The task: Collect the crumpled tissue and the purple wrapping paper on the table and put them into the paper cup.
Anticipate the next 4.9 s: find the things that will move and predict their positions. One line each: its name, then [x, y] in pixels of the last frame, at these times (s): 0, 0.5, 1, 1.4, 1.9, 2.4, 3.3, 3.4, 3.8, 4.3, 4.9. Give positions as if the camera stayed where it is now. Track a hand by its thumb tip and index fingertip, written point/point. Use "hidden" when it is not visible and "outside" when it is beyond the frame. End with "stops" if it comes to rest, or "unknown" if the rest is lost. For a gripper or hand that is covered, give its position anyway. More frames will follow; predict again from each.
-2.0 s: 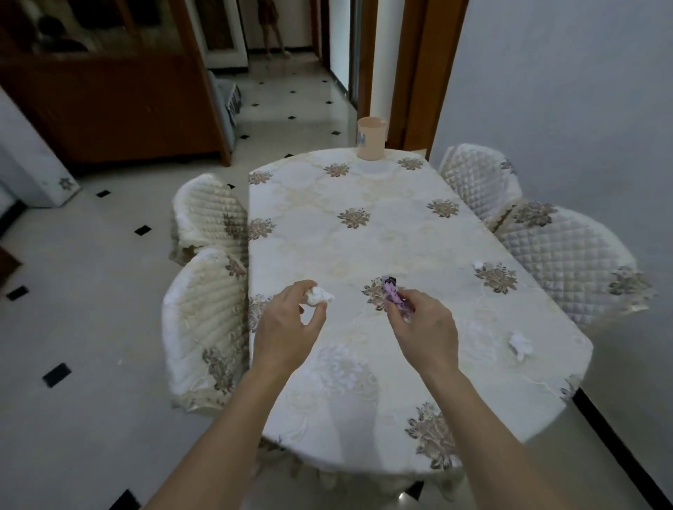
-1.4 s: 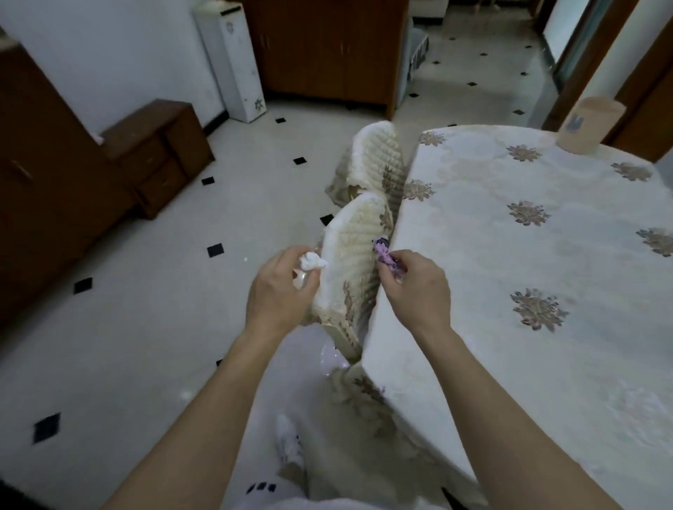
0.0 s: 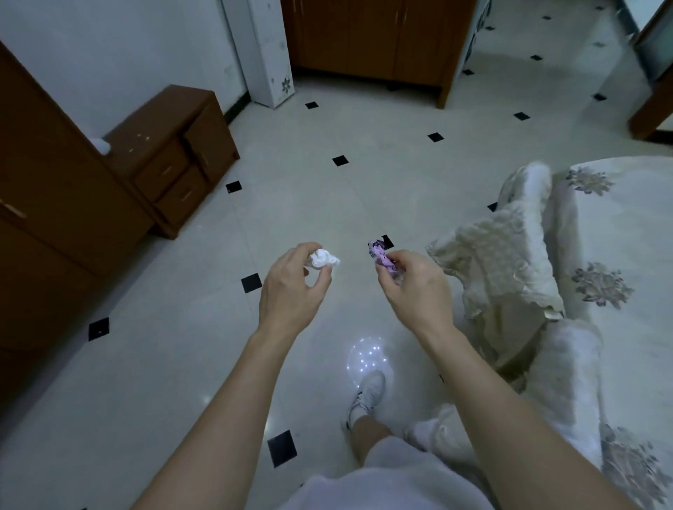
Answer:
crumpled white tissue ball: [323, 259] [391, 143] [421, 97] [438, 41] [483, 27] [576, 7] outside outside outside outside outside
purple wrapping paper: [382, 257] [426, 179] [455, 151] [473, 101] [509, 100] [591, 84] outside outside outside outside outside
left hand: [326, 267]/[324, 259] [391, 150]/[391, 145] [423, 101]/[422, 98] [439, 45]/[439, 42] [483, 31]/[485, 29] [574, 12]/[578, 9] outside outside outside outside outside
right hand: [383, 264]/[387, 271] [437, 155]/[438, 168] [462, 118]/[462, 126] [473, 58]/[474, 67] [512, 51]/[510, 60] [604, 32]/[600, 41] outside outside outside outside outside

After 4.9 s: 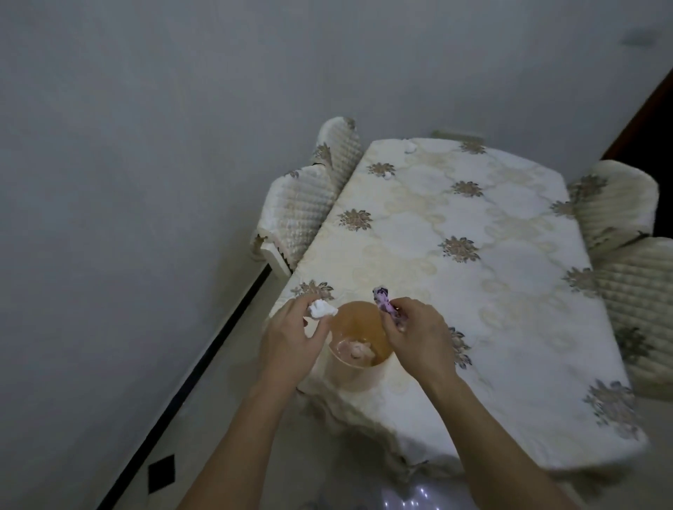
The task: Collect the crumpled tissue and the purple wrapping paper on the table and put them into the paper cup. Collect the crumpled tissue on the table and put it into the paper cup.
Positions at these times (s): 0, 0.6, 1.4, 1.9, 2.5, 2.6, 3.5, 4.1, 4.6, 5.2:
crumpled white tissue ball: [322, 309] [346, 317] hidden hidden hidden hidden hidden hidden hidden hidden
purple wrapping paper: [386, 303] [378, 320] [356, 340] [356, 340] [356, 340] hidden hidden hidden hidden hidden
left hand: [327, 320]/[321, 302] [353, 325]/[343, 295] [339, 268]/[329, 245] [287, 257]/[273, 234] [138, 329]/[115, 309] [130, 326]/[107, 308] [122, 199]/[121, 187] [193, 136]/[194, 127] [246, 111]/[250, 109] [292, 94]/[294, 95]
right hand: [386, 311]/[389, 319] [375, 322]/[384, 314] [390, 264]/[397, 245] [345, 252]/[348, 228] [217, 288]/[215, 263] [202, 288]/[201, 265] [170, 196]/[178, 184] [222, 144]/[230, 137] [275, 131]/[282, 128] [313, 113]/[320, 109]

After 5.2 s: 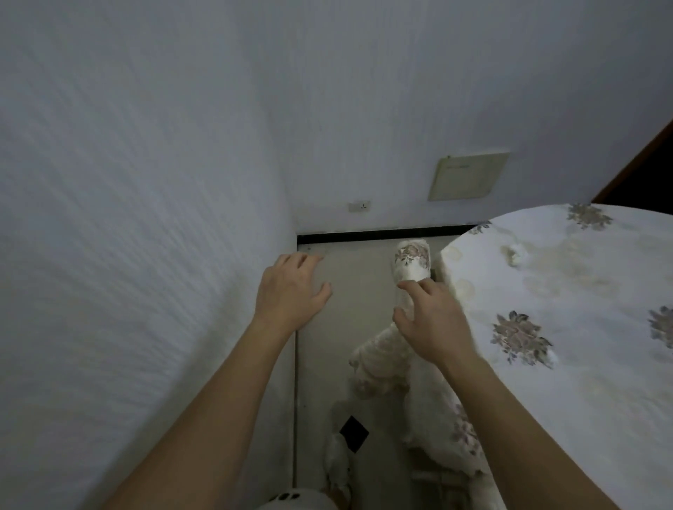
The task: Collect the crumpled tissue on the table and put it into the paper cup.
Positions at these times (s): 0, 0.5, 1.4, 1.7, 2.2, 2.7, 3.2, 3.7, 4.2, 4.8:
larger crumpled white tissue: [515, 254] [515, 254] [515, 254] [515, 254] [515, 254] [515, 254] [515, 254] [523, 261] [555, 252] [645, 209]
small white tissue scrap: [551, 358] [551, 358] [551, 358] [551, 358] [551, 358] [551, 358] [551, 358] [554, 355] [574, 337] [662, 271]
left hand: [329, 281]/[316, 261] [347, 181]/[340, 169] [418, 105]/[420, 101] [467, 107]/[472, 106] [535, 148]/[553, 150] [545, 212]/[566, 215] [520, 243]/[541, 248] [516, 252]/[527, 257] [553, 250]/[553, 253] [637, 213]/[639, 210]
right hand: [398, 312]/[403, 290] [399, 205]/[406, 192] [449, 129]/[458, 125] [489, 135]/[501, 135] [534, 178]/[554, 185] [534, 268]/[552, 280] [551, 326]/[567, 343] [550, 346]/[553, 355] [574, 329]/[566, 335] [665, 258]/[652, 265]

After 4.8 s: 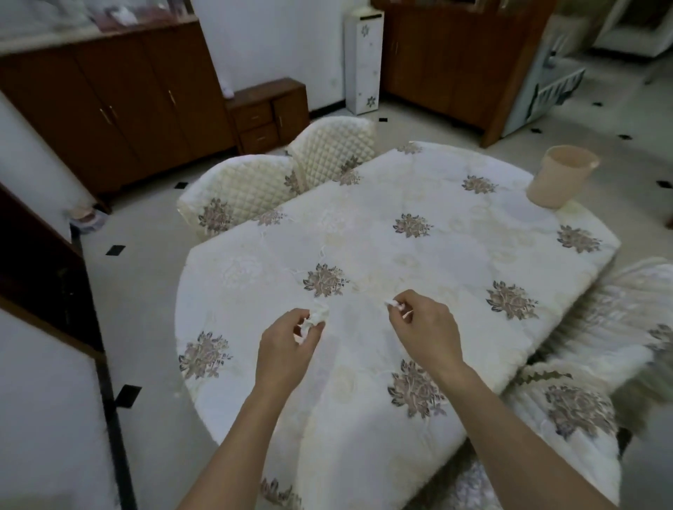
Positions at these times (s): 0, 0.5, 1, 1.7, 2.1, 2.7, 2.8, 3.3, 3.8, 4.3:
larger crumpled white tissue: [312, 320] [358, 322] [520, 406] outside outside outside outside outside outside [661, 135]
small white tissue scrap: [393, 304] [444, 339] [656, 503] outside outside outside outside outside outside outside
left hand: [319, 326]/[318, 325] [364, 333]/[362, 338] [533, 430]/[526, 427] outside outside outside outside outside outside outside
right hand: [391, 304]/[393, 311] [443, 343]/[444, 346] outside outside outside outside outside outside outside outside

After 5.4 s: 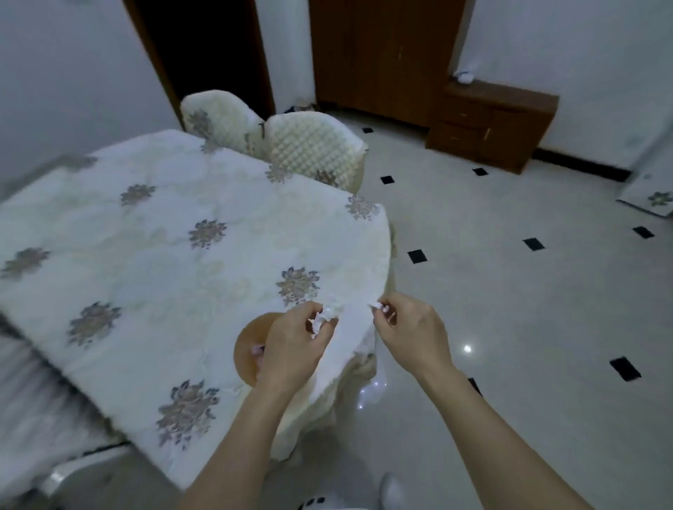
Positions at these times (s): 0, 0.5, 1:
larger crumpled white tissue: [324, 317] [242, 338] hidden
small white tissue scrap: [376, 306] [273, 315] hidden
left hand: [331, 320]/[327, 323] [244, 343]/[239, 344] [267, 349]/[243, 326]
right hand: [377, 308]/[382, 319] [279, 317]/[275, 313] [286, 335]/[281, 322]

